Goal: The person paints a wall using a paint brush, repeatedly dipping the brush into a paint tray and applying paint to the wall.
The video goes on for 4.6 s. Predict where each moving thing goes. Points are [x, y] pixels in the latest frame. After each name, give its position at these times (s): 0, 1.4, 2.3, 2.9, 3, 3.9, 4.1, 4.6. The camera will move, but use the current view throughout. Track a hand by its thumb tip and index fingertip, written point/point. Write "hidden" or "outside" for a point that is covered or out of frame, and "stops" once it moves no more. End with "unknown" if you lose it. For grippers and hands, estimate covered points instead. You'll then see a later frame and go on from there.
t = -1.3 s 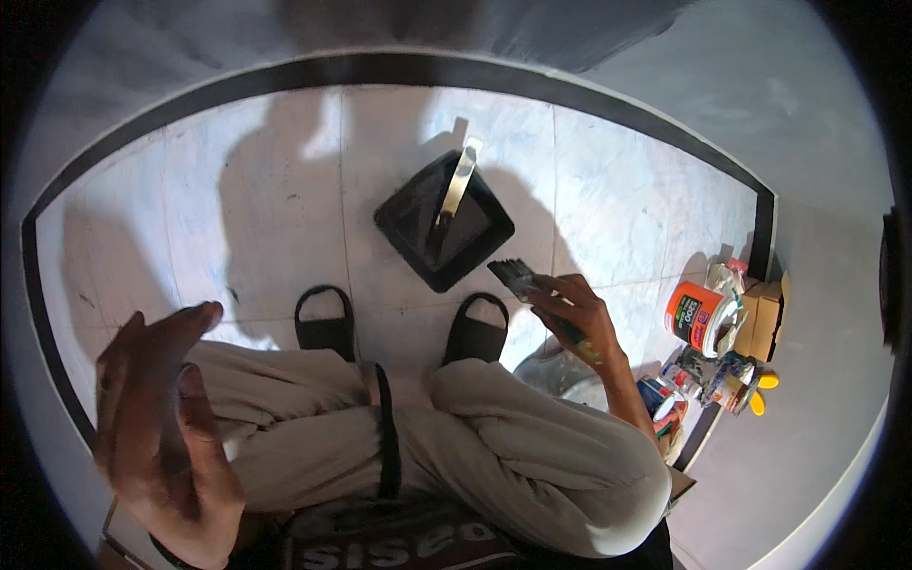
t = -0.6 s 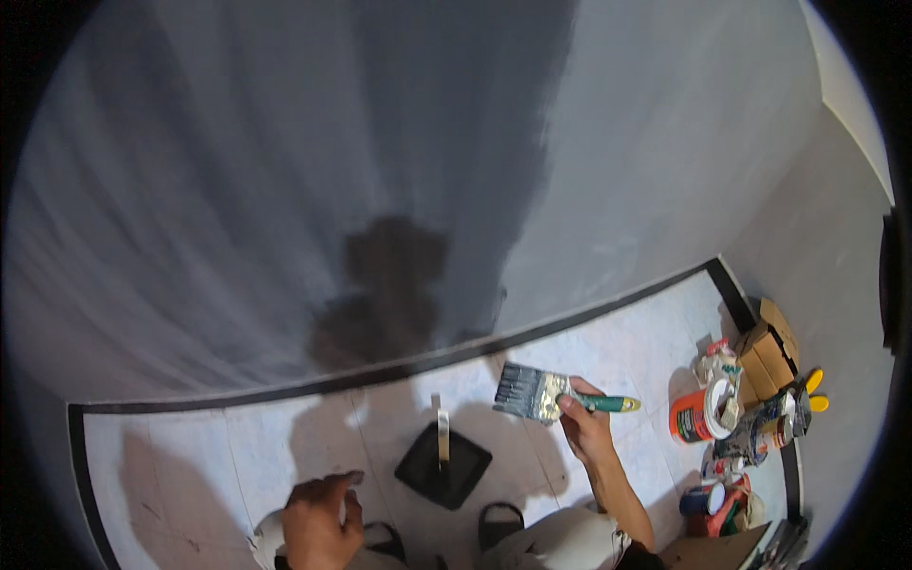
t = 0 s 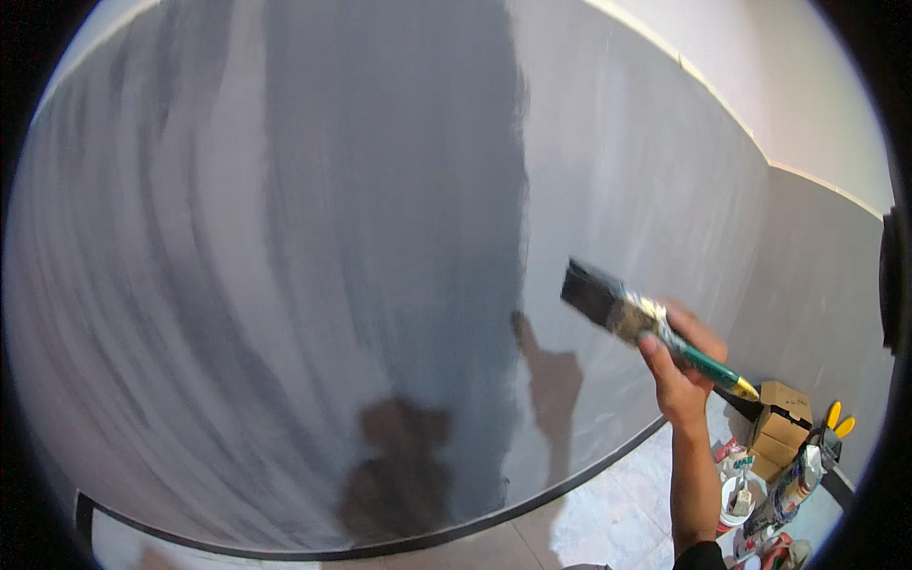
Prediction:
wide paint brush with green and yellow handle: [656, 329] outside [538, 2] outside outside [567, 43] [584, 63] outside
right hand: [637, 340]/[645, 303] outside [516, 11]/outside outside outside [557, 39]/[547, 17] [571, 75]/[558, 52] outside

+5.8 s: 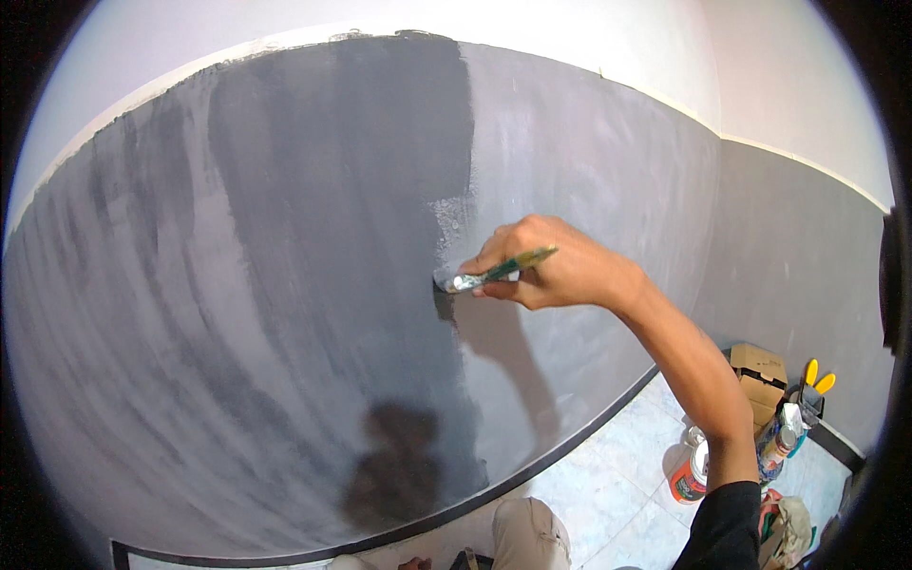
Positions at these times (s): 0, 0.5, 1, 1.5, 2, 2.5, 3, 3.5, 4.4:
wide paint brush with green and yellow handle: [492, 274] [487, 252] [498, 206] [512, 369] [517, 182] [521, 301] [507, 324] [518, 180] [487, 212]
right hand: [487, 278]/[466, 263] [495, 248]/[467, 224] [484, 214]/[456, 186] [492, 367]/[483, 339] [474, 166]/[482, 131] [487, 304]/[486, 275] [491, 311]/[493, 279] [470, 171]/[472, 137] [453, 206]/[459, 170]

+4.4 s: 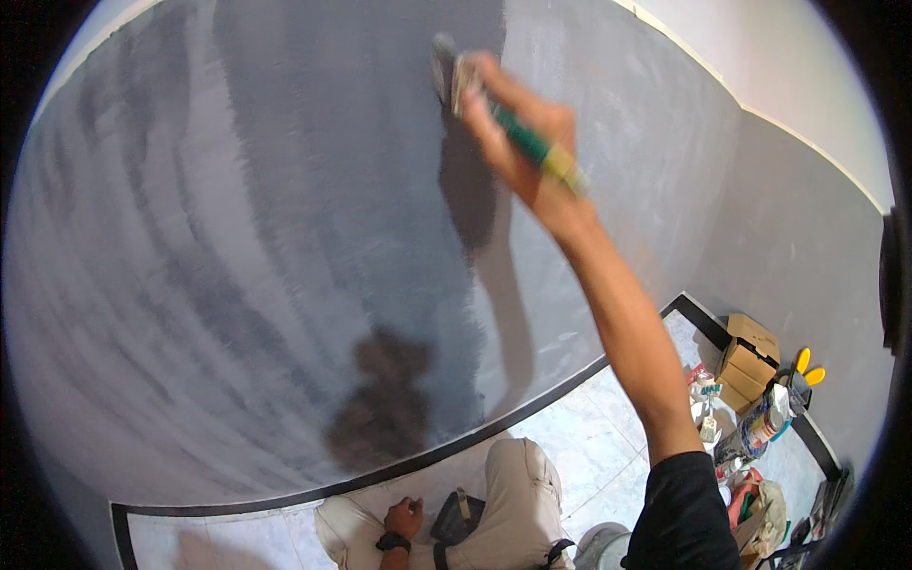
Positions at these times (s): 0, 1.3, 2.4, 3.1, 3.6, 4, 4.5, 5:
wide paint brush with green and yellow handle: [503, 118] [544, 151] [495, 514] [518, 508] [536, 524] [537, 528] [546, 527] [523, 535]
left hand: [421, 502]/[413, 509] [424, 504]/[416, 510] outside outside outside stops
right hand: [467, 109]/[476, 75] [505, 142]/[507, 113] [489, 517]/[490, 509] [506, 507]/[505, 498] [529, 520]/[530, 512] [530, 524]/[532, 515] [540, 522]/[542, 512] [533, 535]/[511, 531]

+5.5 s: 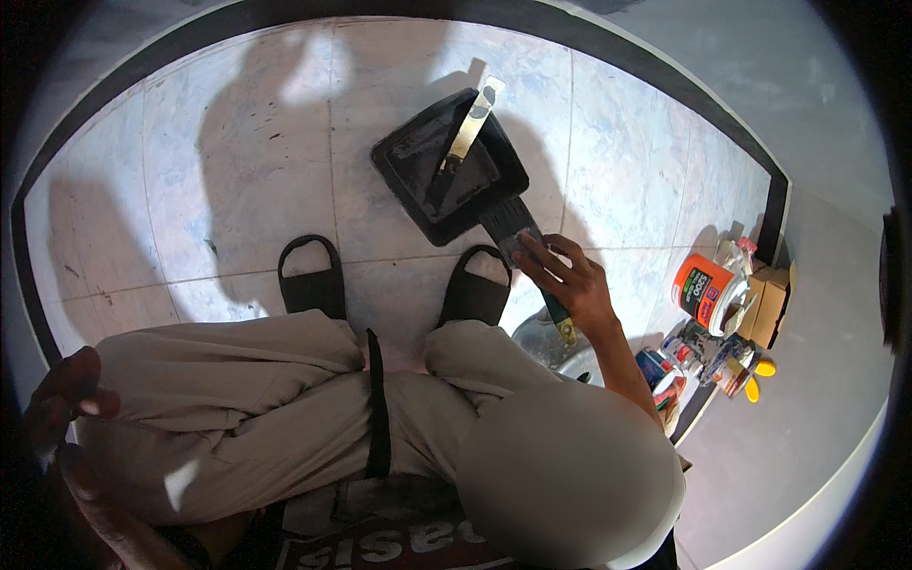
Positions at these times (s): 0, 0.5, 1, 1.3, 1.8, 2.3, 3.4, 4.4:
wide paint brush with green and yellow handle: [532, 265] [648, 204] [611, 96] [601, 70] [662, 34] [596, 54] [565, 37] [556, 25]
right hand: [539, 278]/[517, 257] [651, 196]/[640, 184] [622, 73]/[617, 64] [610, 47]/[619, 46] [672, 15]/[687, 16] [607, 30]/[614, 31] [570, 11]/[590, 11] [569, 4]/outside

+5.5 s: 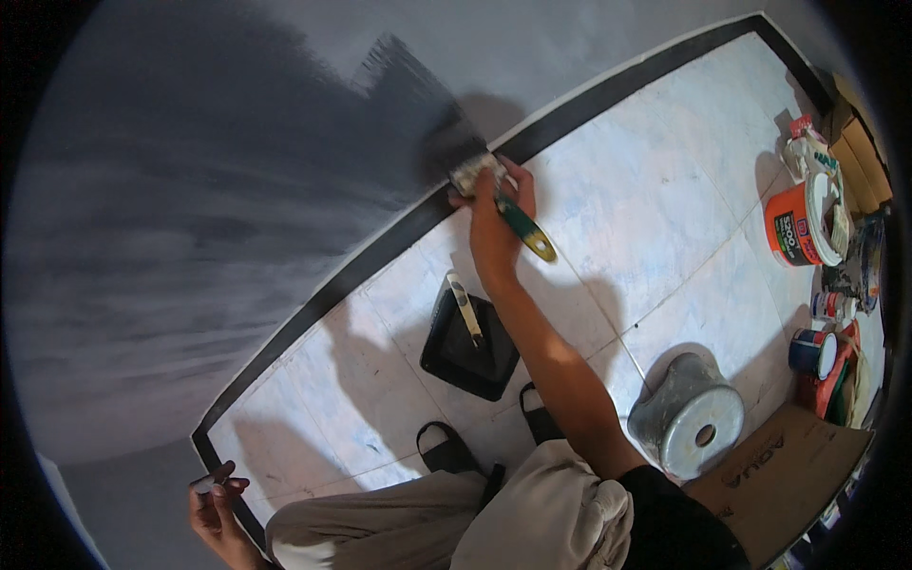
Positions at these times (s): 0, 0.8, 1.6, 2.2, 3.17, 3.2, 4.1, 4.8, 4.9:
wide paint brush with green and yellow handle: [496, 197] [482, 152] [406, 69] [416, 78] [358, 35] [386, 53] [414, 57] outside outside
left hand: [218, 485]/[224, 478] [236, 467]/[245, 460] [243, 456]/[251, 451] [243, 466]/[250, 462] stops
right hand: [481, 164]/[484, 158] [462, 111]/[479, 106] [373, 34]/[393, 17] [387, 58]/[401, 43] outside [353, 10]/[347, 20] [361, 20]/[351, 36] outside unknown

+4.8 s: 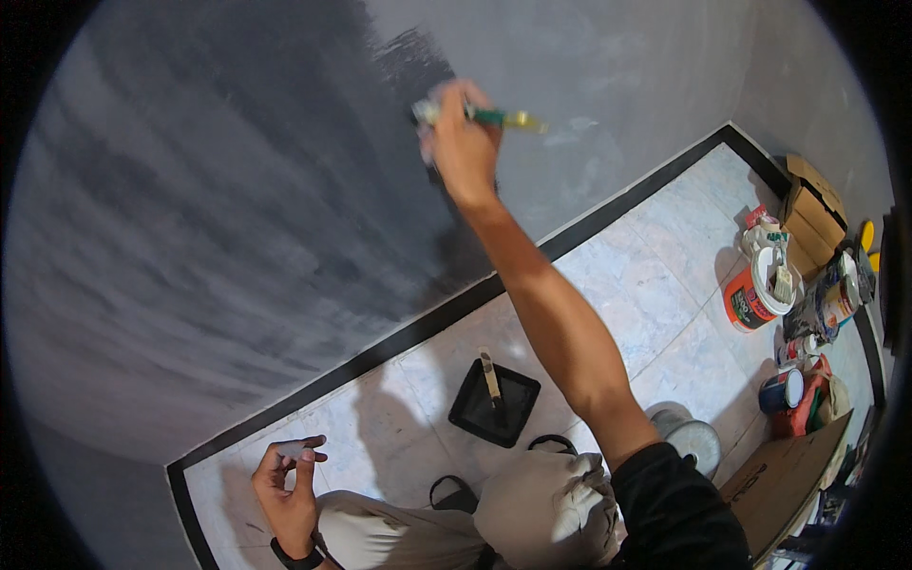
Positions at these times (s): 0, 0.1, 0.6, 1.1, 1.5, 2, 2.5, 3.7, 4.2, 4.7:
wide paint brush with green and yellow handle: [472, 115] [464, 73] [453, 96] [489, 177] [438, 98] outside outside [528, 282] [539, 396] [543, 387]
left hand: [306, 449]/[308, 457] [304, 450]/[306, 457] [307, 445]/[309, 449] [312, 447]/[315, 448] [308, 454]/[310, 455] [313, 449]/[317, 452] [320, 443]/[323, 442] [302, 480]/[301, 470] [347, 519]/[350, 514] [353, 510]/[347, 508]
right hand: [451, 94]/[438, 104] [432, 53]/[421, 65] [440, 77]/[427, 93] [465, 127]/[453, 145] [418, 60]/[406, 79] outside outside [499, 274]/[506, 250] [527, 397]/[537, 394] [529, 391]/[539, 387]

